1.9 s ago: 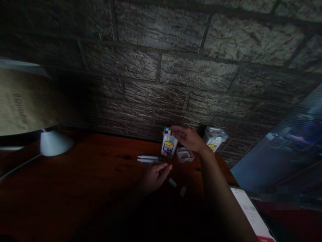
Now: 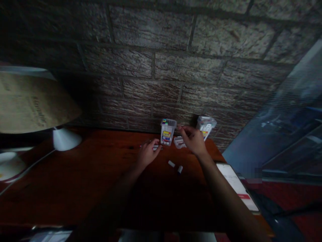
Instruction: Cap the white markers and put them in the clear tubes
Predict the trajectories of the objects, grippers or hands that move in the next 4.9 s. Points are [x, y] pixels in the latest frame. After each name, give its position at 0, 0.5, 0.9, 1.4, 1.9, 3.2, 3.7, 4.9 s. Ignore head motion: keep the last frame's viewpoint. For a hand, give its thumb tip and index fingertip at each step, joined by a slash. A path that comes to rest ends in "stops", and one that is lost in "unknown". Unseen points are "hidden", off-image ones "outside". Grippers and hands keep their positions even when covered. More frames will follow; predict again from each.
white marker pen: [155, 147] [162, 151] [161, 152] [160, 152] [163, 156] [177, 158] [183, 164] [171, 151]
white marker cap: [172, 163] [172, 163] [172, 163] [171, 161] [173, 155] [178, 148] [181, 146] [173, 149]
left hand: [161, 146]/[161, 143] [156, 148]/[156, 144] [154, 147]/[155, 140] [154, 151]/[156, 146] [156, 152]/[160, 151] [164, 153]/[169, 155] [170, 157]/[171, 153] [159, 143]/[157, 138]
right hand: [180, 128]/[178, 134] [181, 147]/[179, 151] [172, 155]/[172, 155] [170, 164]/[168, 161] [173, 156]/[171, 152] [180, 144]/[177, 146] [183, 143]/[182, 145] [175, 151]/[174, 148]

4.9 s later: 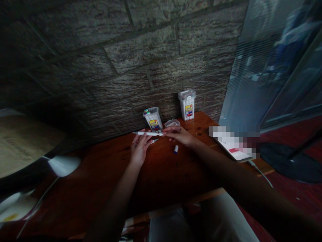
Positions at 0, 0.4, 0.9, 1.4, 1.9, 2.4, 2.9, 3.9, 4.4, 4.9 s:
white marker pen: [148, 134] [150, 136] [150, 137] [151, 137] [152, 139] [154, 138] [152, 137] [152, 138] [153, 137] [157, 140]
white marker cap: [161, 134] [162, 136] [162, 138] [162, 139] [164, 140] [167, 138] [164, 137] [164, 138] [165, 138] [167, 140]
left hand: [146, 133]/[145, 130] [147, 133]/[149, 131] [147, 133]/[149, 132] [149, 135]/[155, 133] [153, 138]/[159, 136] [154, 134]/[158, 141] [150, 135]/[154, 137] [152, 135]/[152, 136] [153, 137]/[154, 133] [159, 140]/[160, 136]
right hand: [163, 134]/[163, 132] [162, 135]/[162, 137] [161, 138]/[160, 138] [161, 144]/[159, 141] [161, 145]/[159, 142] [161, 142]/[160, 138] [162, 143]/[160, 137] [161, 143]/[160, 140] [161, 143]/[159, 141] [160, 145]/[159, 144]

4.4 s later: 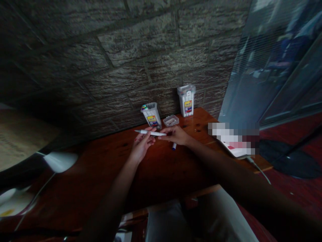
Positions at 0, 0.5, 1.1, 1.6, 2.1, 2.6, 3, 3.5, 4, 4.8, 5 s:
white marker pen: [151, 133] [155, 136] [155, 134] [157, 130] [159, 128] [160, 128] [164, 125] [156, 135] [158, 135] [153, 136] [153, 136]
white marker cap: [163, 134] [166, 136] [165, 136] hidden hidden hidden hidden [163, 137] [169, 136] hidden hidden
left hand: [151, 133]/[152, 129] [157, 136]/[158, 133] [158, 135]/[158, 136] [157, 135]/[159, 136] [159, 136]/[160, 132] [159, 137]/[161, 134] [159, 136]/[161, 134] [155, 134]/[158, 143] [151, 132]/[159, 140] [152, 135]/[161, 146] [152, 136]/[160, 147]
right hand: [159, 139]/[158, 137] [159, 141]/[157, 140] [157, 140]/[156, 140] [159, 133]/[157, 137] [160, 129]/[159, 134] [160, 129]/[164, 137] [163, 122]/[164, 132] [158, 132]/[161, 139] [161, 124]/[158, 133] [157, 139]/[154, 139] [157, 139]/[155, 139]

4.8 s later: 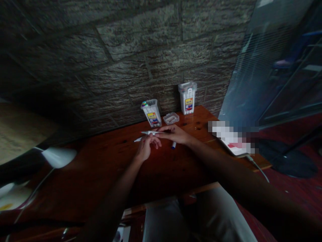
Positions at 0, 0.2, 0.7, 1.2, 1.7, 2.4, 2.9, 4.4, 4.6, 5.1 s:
white marker pen: [153, 133] [153, 133] [157, 128] [160, 123] [162, 121] [161, 121] [163, 121] [168, 125] stops
left hand: [153, 132]/[161, 144] [152, 133]/[160, 144] [153, 133]/[162, 135] [153, 133]/[162, 132] [153, 133]/[162, 132] [155, 134]/[163, 133] [155, 134]/[163, 133] [161, 137]/[161, 135] [164, 139]/[162, 136] [162, 137]/[162, 141]
right hand: [157, 137]/[154, 136] [157, 136]/[155, 137] [158, 130]/[158, 135] [161, 123]/[165, 132] [162, 120]/[165, 131] [161, 121]/[163, 126] [163, 119]/[162, 127] [163, 118]/[164, 127] [165, 120]/[169, 128] [166, 120]/[169, 127]

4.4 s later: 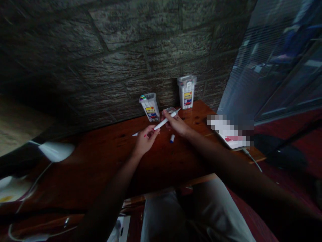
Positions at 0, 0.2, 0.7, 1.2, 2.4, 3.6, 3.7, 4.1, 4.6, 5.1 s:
white marker pen: [167, 120] [168, 121] [168, 120] [166, 119] [167, 118] [166, 114] [166, 112] [165, 113] [160, 116] [161, 114]
right hand: [162, 112]/[163, 122] [164, 114]/[168, 123] [164, 114]/[168, 121] [163, 113]/[166, 122] [156, 123]/[158, 128] [161, 117]/[164, 118] [161, 115]/[163, 119] [162, 114]/[161, 119] [160, 115]/[159, 119] [162, 112]/[161, 121]

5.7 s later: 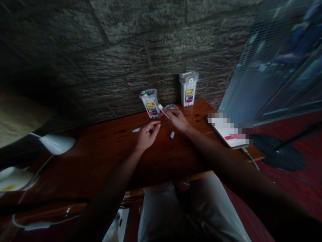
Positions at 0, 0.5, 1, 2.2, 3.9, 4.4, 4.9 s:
white marker pen: [163, 110] [156, 114] [160, 112] [161, 118] hidden [158, 116] hidden
left hand: [160, 125]/[161, 123] [155, 121]/[159, 125] [157, 122]/[161, 124] [164, 131]/[160, 136] unknown
right hand: [163, 108]/[162, 116] [157, 116]/[158, 116] [161, 109]/[162, 120] [157, 127]/[158, 121] [146, 115]/[159, 125] [153, 111]/[157, 116] unknown

